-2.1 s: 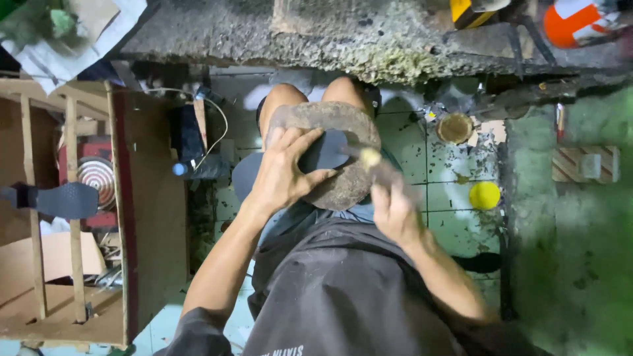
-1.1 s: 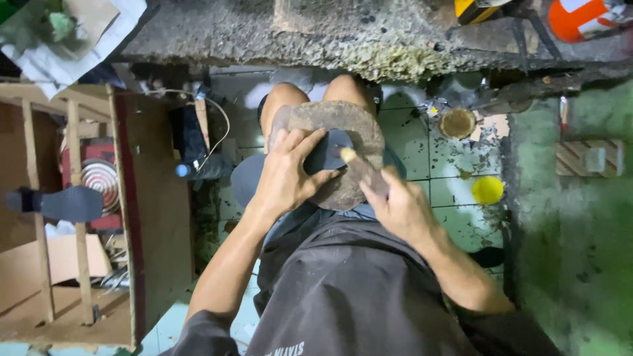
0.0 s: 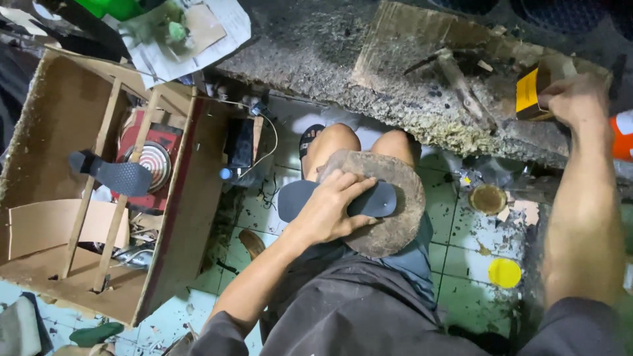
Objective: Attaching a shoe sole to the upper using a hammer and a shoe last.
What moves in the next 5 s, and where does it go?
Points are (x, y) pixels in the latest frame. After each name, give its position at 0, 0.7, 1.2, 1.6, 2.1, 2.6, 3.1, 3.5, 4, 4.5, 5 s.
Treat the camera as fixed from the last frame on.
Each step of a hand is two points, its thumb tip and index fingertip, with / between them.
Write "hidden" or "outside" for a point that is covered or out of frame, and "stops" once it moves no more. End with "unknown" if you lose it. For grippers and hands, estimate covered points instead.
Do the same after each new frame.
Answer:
hammer with wooden handle: (459, 84) (459, 84) (459, 84) (459, 84) (470, 83) (483, 236) (443, 211) (441, 207) (466, 267) (461, 80) (456, 76)
black heeled shoe sole: (334, 201) (340, 198) (338, 198) (339, 201) (342, 196) (340, 197) (345, 194) (337, 202) (337, 197) (354, 195) (353, 198)
left hand: (376, 223)/(375, 179) (369, 221)/(376, 179) (378, 216)/(377, 179) (385, 193)/(387, 186) (388, 189)/(388, 187) (385, 192)/(388, 189) (377, 220)/(380, 174) (371, 220)/(377, 179) (370, 218)/(375, 178) (391, 211)/(391, 170) (383, 208)/(388, 168)
right hand: (539, 99)/(540, 91) (391, 186)/(393, 189) (384, 188)/(392, 189) (381, 193)/(395, 180) (448, 87)/(481, 65) (432, 226)/(437, 226) (432, 241)/(437, 238) (444, 243)/(443, 238) (416, 261)/(426, 250) (440, 91)/(455, 95) (533, 94)/(535, 83)

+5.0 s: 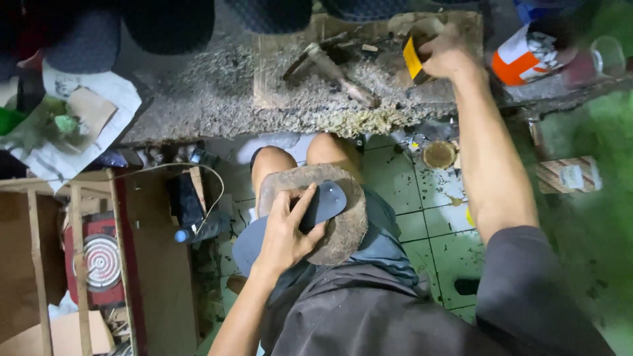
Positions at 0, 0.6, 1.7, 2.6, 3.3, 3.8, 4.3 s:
hammer with wooden handle: (334, 73) (334, 73) (334, 73) (334, 73) (340, 136) (397, 265) (338, 232)
left hand: (324, 220)/(312, 183) (323, 218)/(311, 186) (311, 220)/(297, 176) (316, 217)/(302, 184) (310, 221)/(295, 190) (314, 220)/(298, 189) (314, 217)/(300, 187)
right hand: (420, 61)/(419, 50) (421, 43)/(430, 42) (344, 189)/(338, 181) (321, 206)/(317, 202) (351, 155)/(352, 155) (348, 232)/(351, 224) (370, 245)/(353, 234)

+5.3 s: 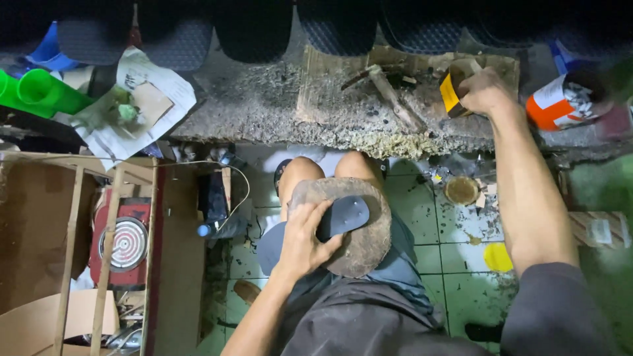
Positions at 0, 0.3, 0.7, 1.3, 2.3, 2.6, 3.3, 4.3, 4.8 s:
hammer with wooden handle: (392, 95) (392, 95) (392, 95) (392, 95) (392, 95) (392, 95) (394, 87) (456, 277) (395, 97)
left hand: (343, 234)/(331, 202) (343, 234)/(332, 201) (343, 236)/(333, 201) (336, 214)/(335, 209) (341, 238)/(319, 209) (344, 238)/(324, 208) (339, 234)/(320, 204) stops
right hand: (469, 97)/(456, 99) (465, 95)/(458, 92) (469, 82)/(468, 82) (344, 211)/(333, 196) (343, 207)/(339, 204) (344, 212)/(340, 209) (385, 97)/(395, 87) (418, 281)/(408, 262) (391, 110)/(405, 124)

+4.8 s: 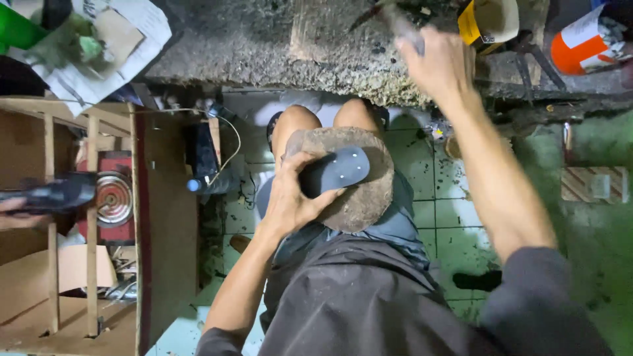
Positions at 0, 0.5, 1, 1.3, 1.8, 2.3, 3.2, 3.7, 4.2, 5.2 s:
hammer with wooden handle: (405, 30) (416, 36) stops
black heeled shoe sole: (313, 181) (304, 205) (349, 174) (378, 151) (402, 137) (472, 107) (505, 295) (501, 278) (492, 280) (484, 283)
left hand: (339, 192)/(314, 156) (292, 186)/(322, 168) (369, 181)/(382, 158) (419, 205)/(403, 176) (417, 169)/(405, 189) (455, 125)/(447, 143) (480, 243)/(476, 236) (442, 249)/(444, 241) (434, 252)/(438, 245) (438, 255)/(439, 249)
right hand: (400, 46)/(416, 64) (324, 191)/(319, 125) (419, 121)/(375, 123) (513, 129)/(441, 128) (462, 149)/(420, 136) (489, 150)/(456, 147) (490, 302)/(482, 303) (462, 279)/(453, 293) (459, 292)/(456, 286) (463, 187)/(448, 194)

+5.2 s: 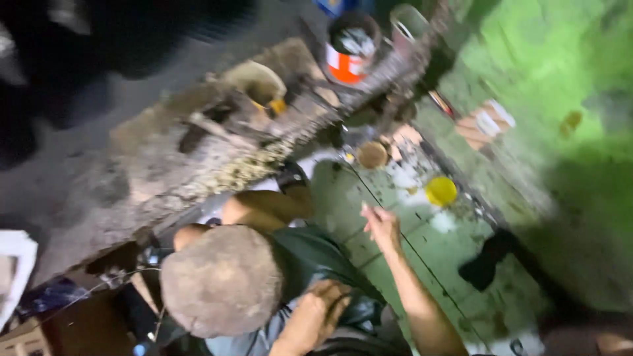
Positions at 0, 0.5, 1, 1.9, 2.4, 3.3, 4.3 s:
black heeled shoe sole: hidden hidden hidden (167, 310) (167, 311) (148, 311) (172, 308)
left hand: (351, 299)/(354, 290) (302, 327)/(311, 316) (202, 304)/(221, 285) (200, 297)/(179, 269) (201, 292)/(182, 266) (186, 303)/(193, 299) (214, 291)/(183, 281)

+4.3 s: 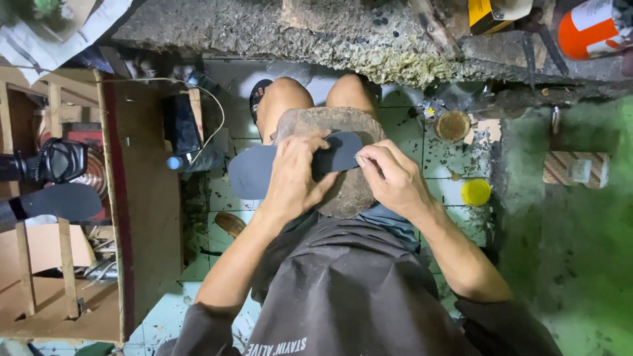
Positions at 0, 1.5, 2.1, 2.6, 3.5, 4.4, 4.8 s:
hammer with wooden handle: (435, 26) (429, 199) (430, 230) (480, 277) (415, 1) stops
left hand: (336, 173)/(326, 148) (321, 177)/(318, 139) (323, 179)/(322, 140) (327, 173)/(321, 135) (347, 167)/(336, 131) (341, 157)/(340, 127) (339, 151)/(343, 144)
right hand: (364, 157)/(360, 155) (415, 211)/(405, 217) (433, 235)/(412, 240) (419, 240)/(423, 235) (495, 5)/outside (420, 70)/(413, 61) (348, 143)/(346, 125)

